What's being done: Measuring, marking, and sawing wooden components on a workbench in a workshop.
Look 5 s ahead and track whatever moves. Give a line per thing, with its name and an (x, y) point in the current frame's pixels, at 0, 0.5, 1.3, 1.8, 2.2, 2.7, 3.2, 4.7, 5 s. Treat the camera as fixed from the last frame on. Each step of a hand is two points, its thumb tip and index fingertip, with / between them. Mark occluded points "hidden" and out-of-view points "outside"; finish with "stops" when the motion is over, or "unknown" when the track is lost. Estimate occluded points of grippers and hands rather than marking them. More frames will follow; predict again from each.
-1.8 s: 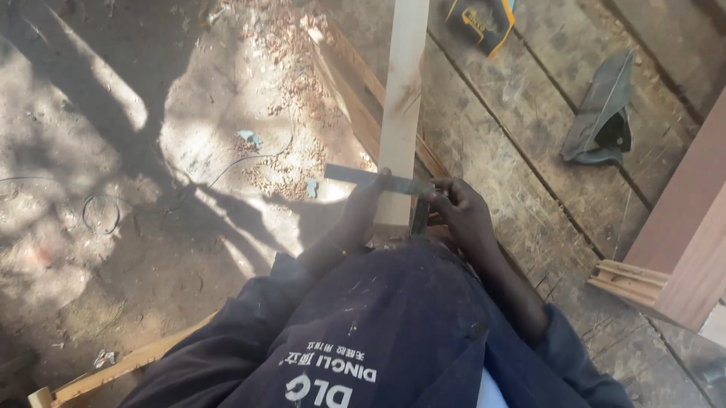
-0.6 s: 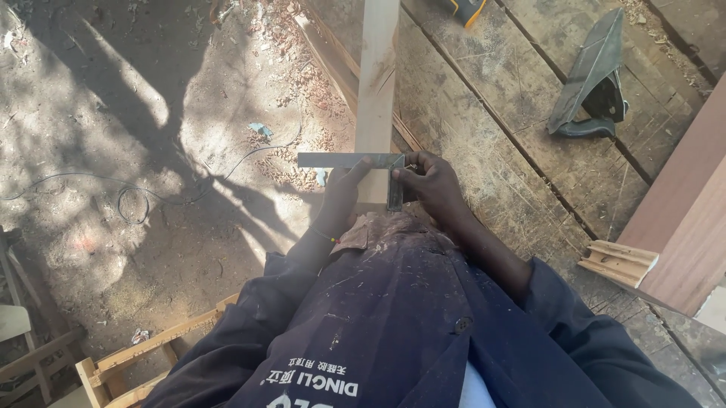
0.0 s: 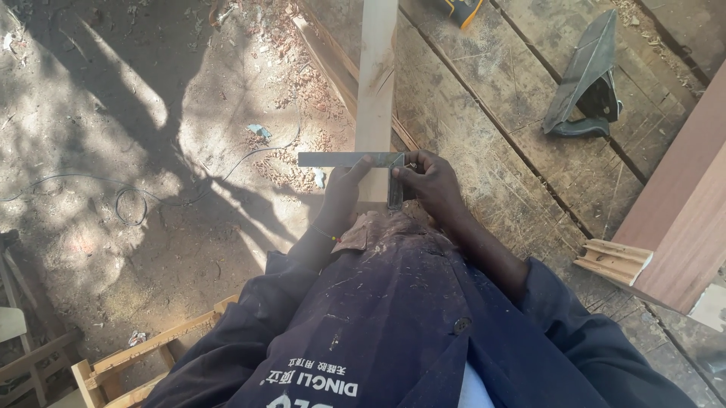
long pale wooden slat: (377, 85) (376, 83) (378, 55) (377, 66) (377, 70) (377, 72) (377, 70) (382, 58) (377, 64)
right hand: (388, 169)/(395, 164) (385, 169)/(394, 164) (400, 125)/(397, 117) (390, 165)/(393, 161) (386, 166)/(391, 161) (386, 166)/(391, 162) (384, 165)/(389, 162) (412, 164)/(411, 167) (407, 175)/(409, 176)

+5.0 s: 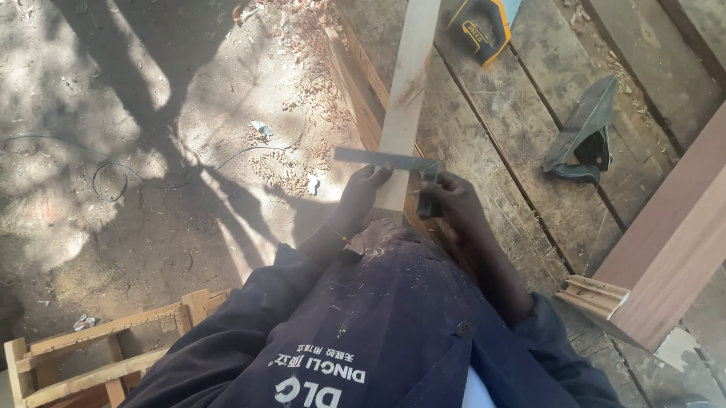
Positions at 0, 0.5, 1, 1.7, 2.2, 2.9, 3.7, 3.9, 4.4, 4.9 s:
long pale wooden slat: (408, 82) (406, 80) (402, 68) (400, 61) (401, 67) (398, 71) (398, 75) (397, 73) (402, 52) (401, 43)
metal try square: (399, 162) (440, 131) (406, 146) (361, 166) (366, 152) (354, 145) (356, 145) (356, 144) (358, 139) (358, 132)
left hand: (389, 168)/(388, 174) (386, 173)/(384, 167) (364, 185)/(354, 152) (368, 175)/(360, 155) (366, 187)/(362, 158) (382, 170)/(366, 162) (381, 170)/(365, 161) (381, 167)/(367, 164) (378, 172)/(364, 173) (376, 165)/(365, 169)
right hand: (423, 185)/(424, 187) (474, 172)/(465, 157) (403, 164)/(399, 159) (409, 155)/(401, 150) (404, 155)/(404, 149) (395, 152)/(395, 144) (397, 152)/(397, 145) (401, 147)/(400, 143) (387, 144)/(383, 139) (382, 151)/(381, 151)

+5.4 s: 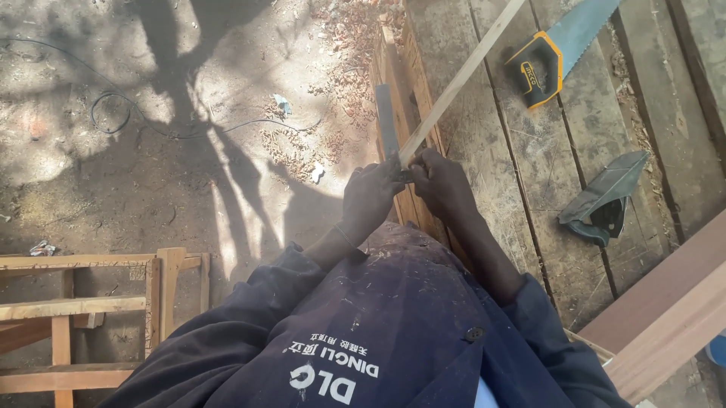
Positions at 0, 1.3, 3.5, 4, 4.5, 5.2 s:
long pale wooden slat: (470, 66) (478, 92) (623, 80) (607, 110) (625, 139) (554, 195)
metal try square: (389, 138) (589, 262) stops
hand saw with black and yellow handle: (574, 31) (574, 31) (574, 31) (574, 31) (497, 298) (469, 304)
left hand: (408, 177)/(394, 182) (416, 199)/(407, 191) (433, 196)/(425, 194) (450, 205)/(453, 186) (454, 223)/(459, 200) (495, 207)/(460, 204)
right hand: (416, 165)/(413, 164) (556, 281)/(562, 285) unknown

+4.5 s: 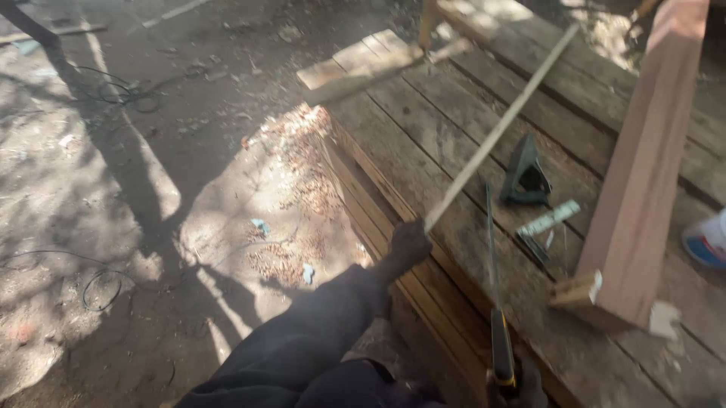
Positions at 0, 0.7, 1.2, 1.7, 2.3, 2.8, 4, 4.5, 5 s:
long pale wooden slat: (505, 122) (478, 174) (490, 164) (494, 153) (497, 145) (494, 149) (489, 153) (514, 127) (511, 123)
hand saw with black and yellow handle: (495, 289) (474, 304) (465, 284) (456, 269) (448, 272) (449, 288) (445, 290) (440, 207) (440, 211)
left hand: (425, 237)/(422, 219) (440, 198)/(420, 215) (439, 198)/(432, 218) (430, 202)/(432, 214) (422, 212)/(429, 208) (427, 211)/(432, 205) (428, 213)/(432, 203) (431, 219)/(435, 210) (436, 229)/(429, 221)
right hand: (489, 372)/(521, 346) outside (468, 385)/(474, 403) (458, 370)/(459, 388) (447, 367)/(449, 378) (452, 394)/outside (455, 390)/(457, 398) (441, 281)/(443, 274) (446, 279)/(449, 271)

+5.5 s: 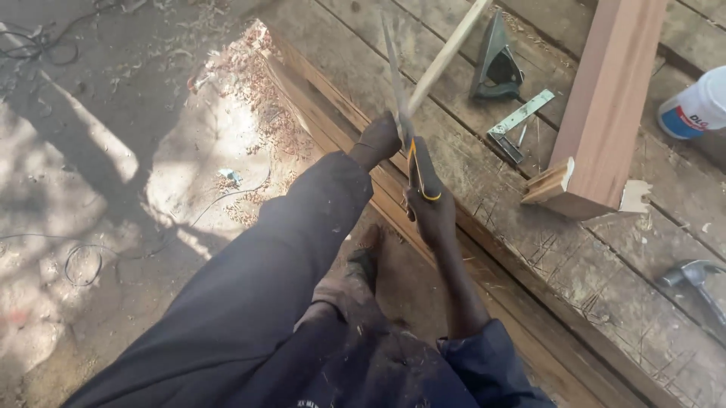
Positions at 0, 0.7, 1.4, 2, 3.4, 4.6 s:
long pale wooden slat: (447, 52) (439, 67) (441, 62) (445, 58) (442, 61) (439, 61)
hand saw with black and yellow handle: (403, 111) (415, 200) (403, 113) (404, 105) (422, 212) (409, 203)
right hand: (408, 187)/(406, 201) (414, 278)/(416, 283) (403, 197)/(408, 185) (402, 183)/(408, 170) (412, 229)/(425, 205) (421, 280)/(420, 289)

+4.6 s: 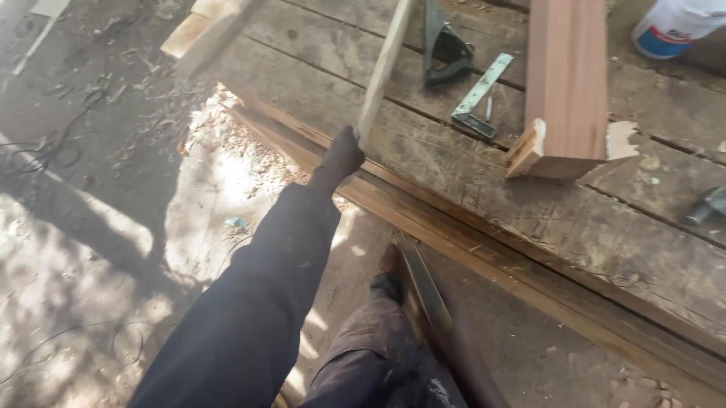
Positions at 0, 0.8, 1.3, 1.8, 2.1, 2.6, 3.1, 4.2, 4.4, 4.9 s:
long pale wooden slat: (387, 59) (389, 59) (393, 69) (391, 72) (387, 71) (390, 71) (384, 71) (384, 86) (392, 75) (387, 82)
hand saw with black and yellow handle: (389, 213) (360, 124) (361, 124) (366, 114) (411, 241) (403, 223) (388, 168) (384, 168) (419, 232) (415, 239)
left hand: (360, 148)/(359, 141) (368, 134)/(361, 118) (364, 136)/(360, 131) (365, 141)/(361, 128) (366, 149)/(359, 126) (367, 148)/(361, 130) (363, 145)/(358, 131) (363, 145)/(358, 134) stops
right hand: (421, 290)/(422, 299) (384, 210)/(394, 186) (377, 202)/(386, 173) (380, 202)/(386, 177) (429, 329)/(433, 307) (420, 293)/(428, 270) (400, 250)/(408, 225) (395, 248)/(409, 215) (426, 320)/(432, 298) (427, 315)/(433, 293)

